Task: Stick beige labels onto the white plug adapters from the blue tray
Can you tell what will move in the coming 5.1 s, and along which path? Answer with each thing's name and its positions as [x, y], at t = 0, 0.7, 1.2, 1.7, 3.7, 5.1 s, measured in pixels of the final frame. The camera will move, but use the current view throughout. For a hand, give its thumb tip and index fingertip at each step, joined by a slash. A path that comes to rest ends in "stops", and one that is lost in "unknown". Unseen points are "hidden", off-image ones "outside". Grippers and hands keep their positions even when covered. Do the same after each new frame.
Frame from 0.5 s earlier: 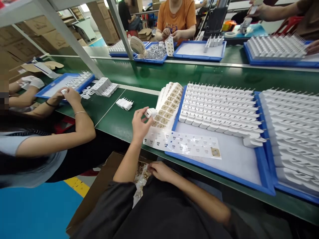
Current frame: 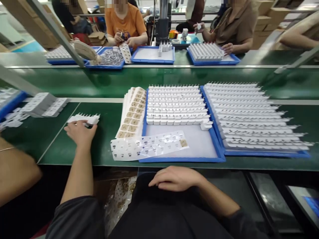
white plug adapter: [206, 125] [206, 125] [206, 125] [206, 125] [206, 125] [165, 146]
nearly empty label backing sheet: [150, 145] [151, 148] [157, 149] [120, 165] hidden hidden
beige label: [183, 143] hidden hidden [198, 144] hidden [174, 157]
left hand: [97, 123]/[90, 120] [176, 142]/[175, 130] [180, 142]/[181, 135] [124, 156]/[123, 153] [141, 180]/[135, 187] [161, 149]/[161, 141]
right hand: [160, 185]/[150, 185] [183, 145]/[179, 140] [184, 145]/[181, 144] [199, 144]/[199, 145] [203, 143]/[202, 144] [179, 151]/[178, 152]

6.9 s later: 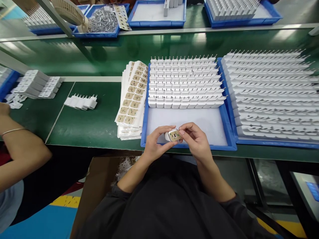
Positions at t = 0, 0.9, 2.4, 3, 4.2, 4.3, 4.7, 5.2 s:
white plug adapter: [171, 135] [171, 136] [171, 136] [170, 136] [64, 179] [67, 175] [90, 128] [97, 101]
left hand: [177, 143]/[172, 131] [176, 143]/[172, 131] [176, 141]/[172, 137] [176, 142]/[169, 134] [59, 183]/[46, 179] [63, 180]/[50, 176] [96, 125]/[84, 118] [99, 102]/[93, 96]
right hand: [180, 130]/[180, 132] [175, 131]/[178, 131] [173, 132]/[175, 132] [175, 132]/[173, 133] [126, 177]/[124, 176] unknown

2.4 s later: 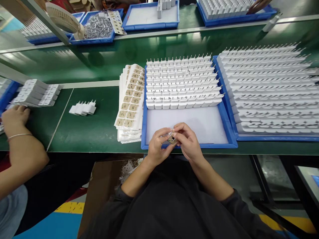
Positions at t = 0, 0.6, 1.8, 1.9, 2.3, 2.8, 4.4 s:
white plug adapter: [170, 137] [169, 137] [72, 181] [76, 177] [94, 131] [98, 105] [77, 108]
left hand: [176, 142]/[171, 138] [176, 142]/[168, 135] [61, 191]/[48, 187] [65, 187]/[53, 183] [96, 130]/[83, 124] [98, 107]/[91, 101] [106, 92]/[105, 95]
right hand: [173, 133]/[174, 133] [174, 133]/[172, 134] [129, 180]/[127, 179] unknown

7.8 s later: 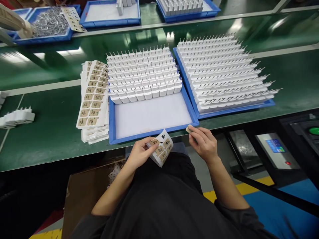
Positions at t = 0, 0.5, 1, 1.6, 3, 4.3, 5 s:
sheet of beige labels: [161, 148] [161, 147] [143, 144] [139, 151] [134, 147] [129, 142] [125, 141]
beige label: hidden hidden [147, 139] [143, 144] [172, 132] stops
beige label: hidden hidden hidden hidden [140, 149] [147, 135] [154, 137]
left hand: [159, 144]/[160, 143] [160, 145]/[160, 141] [137, 142]/[136, 143] [137, 153]/[131, 148] [121, 148]/[128, 139] [129, 150]/[126, 142] [126, 149]/[122, 141]
right hand: [190, 135]/[187, 133] [181, 143]/[178, 141] [150, 143]/[146, 142] [145, 146]/[143, 148] [147, 148]/[144, 141] [155, 138]/[153, 139] [159, 140]/[155, 140]

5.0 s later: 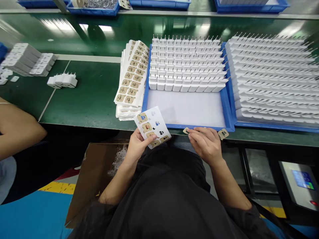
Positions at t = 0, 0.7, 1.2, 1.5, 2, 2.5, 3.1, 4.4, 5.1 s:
sheet of beige labels: [153, 127] [154, 128] [153, 128] [145, 127] [139, 129] [138, 127] [140, 127] [134, 130] [132, 131]
beige label: hidden hidden [166, 138] [157, 134] [152, 134] [171, 131] [170, 132] hidden hidden
left hand: [157, 135]/[151, 127] [157, 135]/[152, 127] [156, 131]/[151, 125] [146, 130]/[144, 123] [151, 140]/[147, 129] [144, 136]/[136, 125] [146, 136]/[139, 125] [143, 140]/[141, 129] [143, 140]/[140, 129]
right hand: [190, 136]/[187, 135] [184, 137]/[184, 133] [177, 142]/[176, 139] [159, 143]/[156, 133] [155, 140]/[153, 140] [176, 133]/[172, 133] [170, 136]/[169, 131] [149, 139]/[144, 138] [146, 139]/[144, 138]

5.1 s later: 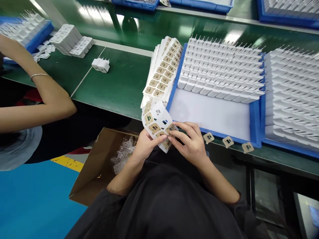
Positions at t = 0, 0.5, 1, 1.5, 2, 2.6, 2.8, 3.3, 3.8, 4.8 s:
sheet of beige labels: [158, 125] [149, 122] [149, 121] [153, 121] [154, 120] [153, 122] [145, 121] [145, 121] [146, 121] [152, 128]
beige label: [170, 129] [188, 126] [184, 129] hidden hidden [181, 130] [181, 130] [181, 130] hidden hidden
beige label: hidden hidden hidden [168, 134] [168, 128] [185, 122] [179, 125] [177, 124] [174, 127] hidden
left hand: [168, 136]/[164, 125] [152, 129]/[146, 120] [152, 129]/[145, 119] [158, 129]/[155, 121] [165, 137]/[163, 128] [159, 133]/[153, 126] [151, 130]/[145, 123] [153, 130]/[146, 123] [153, 130]/[148, 124] [159, 137]/[157, 127]
right hand: [170, 136]/[170, 134] [192, 131]/[190, 133] [186, 133]/[186, 136] [170, 140]/[168, 133] [168, 137]/[167, 132] [188, 127]/[185, 126] [185, 129]/[181, 126] [182, 128]/[176, 122] [175, 133]/[174, 130] [165, 136]/[162, 136]

